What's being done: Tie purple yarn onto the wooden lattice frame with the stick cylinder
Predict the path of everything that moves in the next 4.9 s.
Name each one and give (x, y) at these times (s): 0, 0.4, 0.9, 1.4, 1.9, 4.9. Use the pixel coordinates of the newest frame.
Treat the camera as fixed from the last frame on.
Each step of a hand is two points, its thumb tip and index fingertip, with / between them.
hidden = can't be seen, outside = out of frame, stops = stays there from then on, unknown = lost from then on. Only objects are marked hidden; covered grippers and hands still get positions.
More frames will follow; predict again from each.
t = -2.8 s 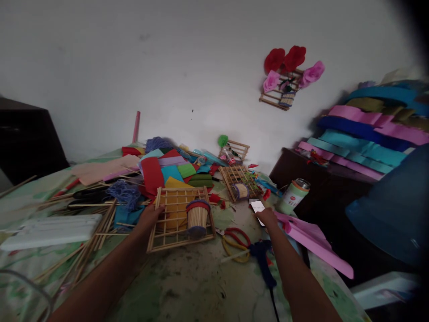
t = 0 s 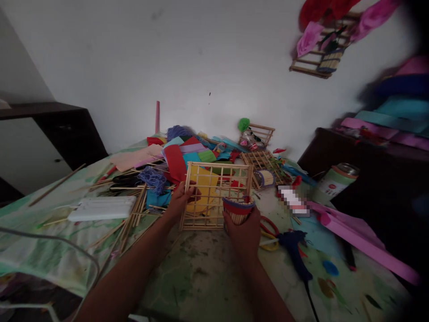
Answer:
wooden lattice frame with stick cylinder: (216, 196) (217, 197) (218, 197) (218, 196) (217, 196) (232, 186)
blue hot glue gun: (294, 246) (294, 246) (294, 246) (294, 246) (294, 246) (277, 207)
left hand: (195, 187)/(194, 184) (195, 187)/(195, 185) (195, 187)/(195, 184) (195, 187)/(195, 184) (198, 190)/(195, 184) (239, 211)/(246, 197)
right hand: (226, 212)/(248, 202) (225, 211)/(250, 204) (228, 213)/(249, 201) (229, 211)/(249, 201) (231, 210)/(249, 200) (276, 218)/(279, 208)

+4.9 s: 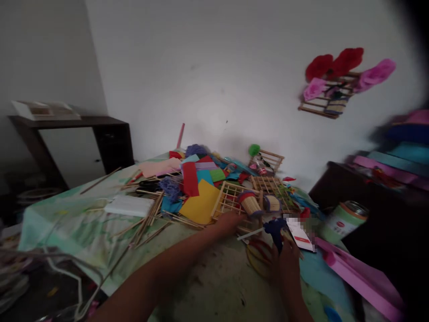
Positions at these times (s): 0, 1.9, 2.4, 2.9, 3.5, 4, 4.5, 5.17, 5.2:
wooden lattice frame with stick cylinder: (236, 203) (239, 191) stops
tangled purple yarn: (170, 188) (228, 196) (245, 204) (230, 200) (228, 209) (236, 211) (241, 219) (237, 208) (235, 208)
blue hot glue gun: (276, 231) hidden (269, 224) stops
left hand: (240, 229)/(249, 216) (214, 172)/(210, 176) (241, 217)/(250, 208) (217, 190)/(218, 193) (235, 190)/(234, 184) (233, 187)/(233, 184) (241, 198)/(245, 188) (233, 184)/(234, 185) (233, 185)/(234, 185)
right hand: (274, 241)/(279, 233) (267, 190)/(262, 199) (258, 188)/(253, 195) (302, 197)/(302, 206) (236, 197)/(237, 198) (261, 190)/(258, 195) (256, 190)/(255, 197) (259, 192)/(262, 192) (257, 192)/(260, 191)

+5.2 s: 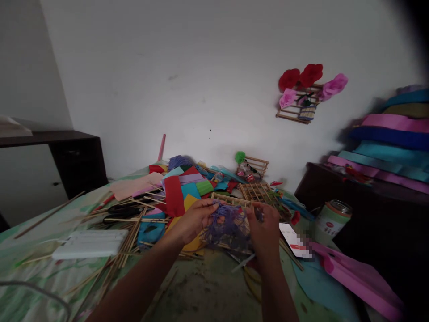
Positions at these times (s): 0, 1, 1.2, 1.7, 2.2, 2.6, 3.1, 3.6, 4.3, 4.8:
tangled purple yarn: (227, 229) (227, 231) (226, 231) (219, 235) (227, 231) (201, 245) (221, 245) (208, 248) (203, 237) (207, 241)
left hand: (222, 206)/(224, 204) (217, 203)/(214, 202) (215, 198)/(211, 199) (220, 204)/(214, 201) (206, 191)/(200, 196) (223, 205)/(220, 209) (224, 217)/(222, 214) (215, 213)/(219, 211) (207, 209)/(214, 207) (209, 219)/(223, 214)
right hand: (249, 209)/(252, 206) (256, 208)/(258, 215) (252, 207)/(252, 211) (242, 212)/(242, 215) (274, 207)/(272, 216) (223, 217)/(225, 211) (236, 211)/(233, 216) (228, 214)/(227, 214) (223, 218)/(217, 220) (216, 220)/(218, 223)

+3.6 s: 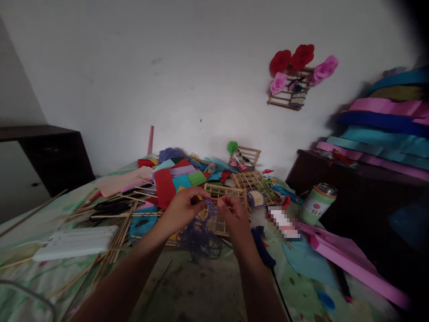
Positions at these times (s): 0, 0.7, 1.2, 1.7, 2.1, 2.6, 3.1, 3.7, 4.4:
tangled purple yarn: (200, 236) (194, 227) (198, 230) (198, 229) (200, 224) (208, 250) (209, 245) (209, 237) (204, 242)
left hand: (207, 202)/(210, 200) (198, 199)/(205, 196) (200, 208)/(214, 203) (202, 201)/(207, 198) (202, 201)/(208, 201) (217, 214)/(222, 207) (203, 196)/(202, 201) (208, 186)/(203, 197) (209, 205)/(209, 208)
right hand: (219, 202)/(218, 203) (214, 207)/(208, 209) (207, 208)/(210, 211) (228, 199)/(227, 205) (229, 201)/(233, 192) (214, 202)/(216, 205) (214, 208)/(211, 213) (216, 205)/(213, 213) (212, 206)/(212, 210)

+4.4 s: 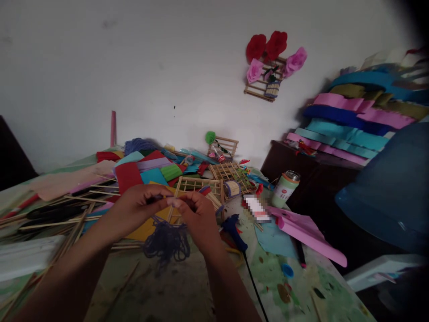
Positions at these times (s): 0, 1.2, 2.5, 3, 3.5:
tangled purple yarn: (167, 241) (170, 243) (167, 241) (174, 245) (177, 242)
left hand: (174, 201)/(175, 203) (175, 198)/(174, 204) (179, 193)/(178, 198) (182, 199)/(185, 197) (169, 195)/(171, 197)
right hand: (176, 201)/(177, 205) (187, 194)/(193, 209) (180, 200)/(181, 206) (192, 192)/(193, 197) (203, 187)/(204, 197)

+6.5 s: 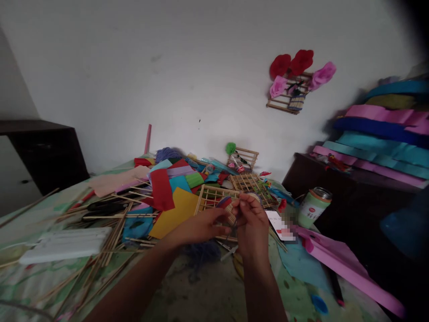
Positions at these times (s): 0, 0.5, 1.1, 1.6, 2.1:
tangled purple yarn: (201, 253) (196, 250) (194, 251) (193, 247) (189, 243)
left hand: (231, 229)/(235, 222) (224, 234)/(220, 242) (216, 212)/(216, 219) (213, 212)/(209, 218) (209, 213)/(205, 219)
right hand: (241, 201)/(243, 198) (264, 203)/(266, 195) (207, 215)/(214, 199) (238, 203)/(233, 205) (261, 200)/(259, 195)

